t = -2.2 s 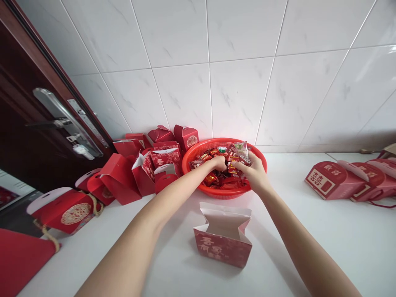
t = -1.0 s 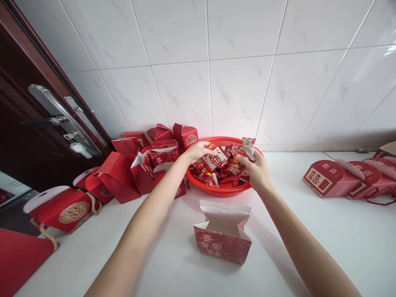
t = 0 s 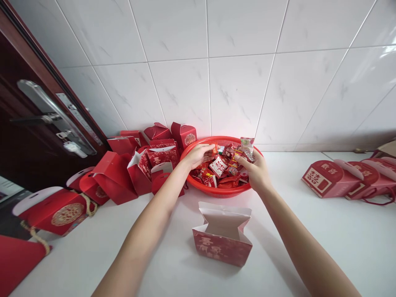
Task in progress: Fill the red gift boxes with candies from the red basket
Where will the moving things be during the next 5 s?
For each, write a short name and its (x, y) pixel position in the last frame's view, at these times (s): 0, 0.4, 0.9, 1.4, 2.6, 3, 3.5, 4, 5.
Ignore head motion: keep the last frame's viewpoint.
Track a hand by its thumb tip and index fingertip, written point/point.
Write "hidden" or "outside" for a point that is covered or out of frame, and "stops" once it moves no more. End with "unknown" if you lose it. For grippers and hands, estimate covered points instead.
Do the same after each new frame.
small red wrapped candy: (210, 153) (212, 153) (220, 157) (221, 156) (224, 160) (223, 157) (225, 163) (214, 154) (213, 164)
left hand: (219, 145)/(218, 149) (222, 147)/(221, 150) (229, 158)/(225, 154) (229, 159)/(228, 155) (233, 164)/(230, 159) (231, 158)/(227, 153) (240, 168)/(234, 160) (227, 156)/(221, 150) (225, 167)/(221, 164)
right hand: (234, 154)/(237, 150) (228, 157)/(229, 152) (230, 156)/(234, 151) (232, 157)/(233, 151) (233, 162)/(235, 154) (235, 158)/(236, 151) (237, 148)/(238, 150) (234, 153)/(233, 149) (229, 160)/(231, 151)

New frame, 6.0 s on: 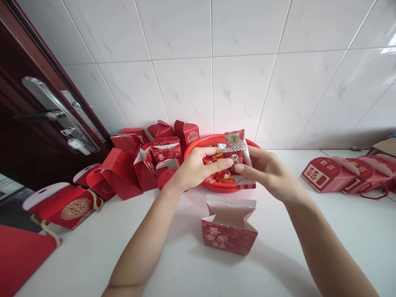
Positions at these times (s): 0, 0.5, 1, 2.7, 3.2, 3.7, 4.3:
red floral gift box with gold characters: (229, 230) (229, 230) (230, 234) (216, 238) (216, 238) (217, 240) (218, 246)
bunch of wrapped candies with pink packet: (234, 159) (230, 177) (225, 202) hidden hidden (216, 240) (216, 240)
small red wrapped candy: (212, 162) (192, 182) hidden (191, 231) (190, 231) (192, 225) (202, 198)
left hand: (236, 164)/(235, 158) (217, 195)/(221, 178) (216, 212)/(207, 225) (188, 236)/(185, 240) (191, 234)/(185, 241) (203, 227)/(204, 231) (206, 199)/(224, 167)
right hand: (235, 167)/(226, 155) (229, 200)/(223, 177) (231, 215)/(231, 219) unknown

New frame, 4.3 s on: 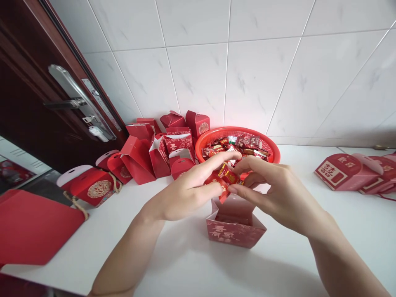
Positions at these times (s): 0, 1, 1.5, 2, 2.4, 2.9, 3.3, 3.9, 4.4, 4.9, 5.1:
red floral gift box with gold characters: (235, 224) (235, 224) (235, 224) (239, 227) (242, 237) (227, 216) (226, 209) (225, 201) (243, 207) (245, 208) (247, 208)
small red wrapped candy: (218, 183) (216, 200) (236, 181) (241, 213) (241, 227) hidden hidden hidden hidden hidden hidden
left hand: (222, 184)/(240, 155) (225, 194)/(238, 194) (234, 187)/(235, 173) (225, 231)/(235, 226) (225, 248)/(233, 232) (212, 208)/(229, 192) (219, 179)/(223, 178) (218, 187)/(230, 156) (238, 189)/(242, 174) (239, 191)/(243, 180) (241, 190)/(245, 179)
right hand: (233, 185)/(233, 181) (240, 206)/(235, 211) (246, 190)/(243, 192) (248, 212)/(242, 223) (265, 224)/(256, 235) (255, 207)/(247, 198) (238, 189)/(237, 183) (244, 185)/(240, 169) (257, 193)/(246, 189) (259, 193)/(251, 194) (260, 193)/(252, 191)

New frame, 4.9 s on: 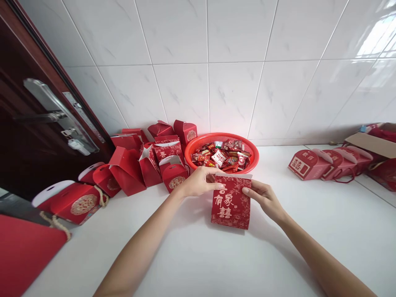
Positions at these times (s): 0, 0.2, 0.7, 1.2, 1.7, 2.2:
red floral gift box with gold characters: (231, 201) (233, 201) (236, 200) (241, 201) (254, 202) (293, 164)
left hand: (226, 188)/(229, 178) (227, 187)/(230, 177) (230, 185)/(235, 174) (233, 189)/(236, 184) (236, 182)/(238, 171) (263, 238)/(248, 245)
right hand: (242, 187)/(237, 190) (243, 187)/(237, 187) (245, 185)/(241, 183) (252, 179)/(246, 183) (266, 180)/(266, 189) (301, 156)/(299, 162)

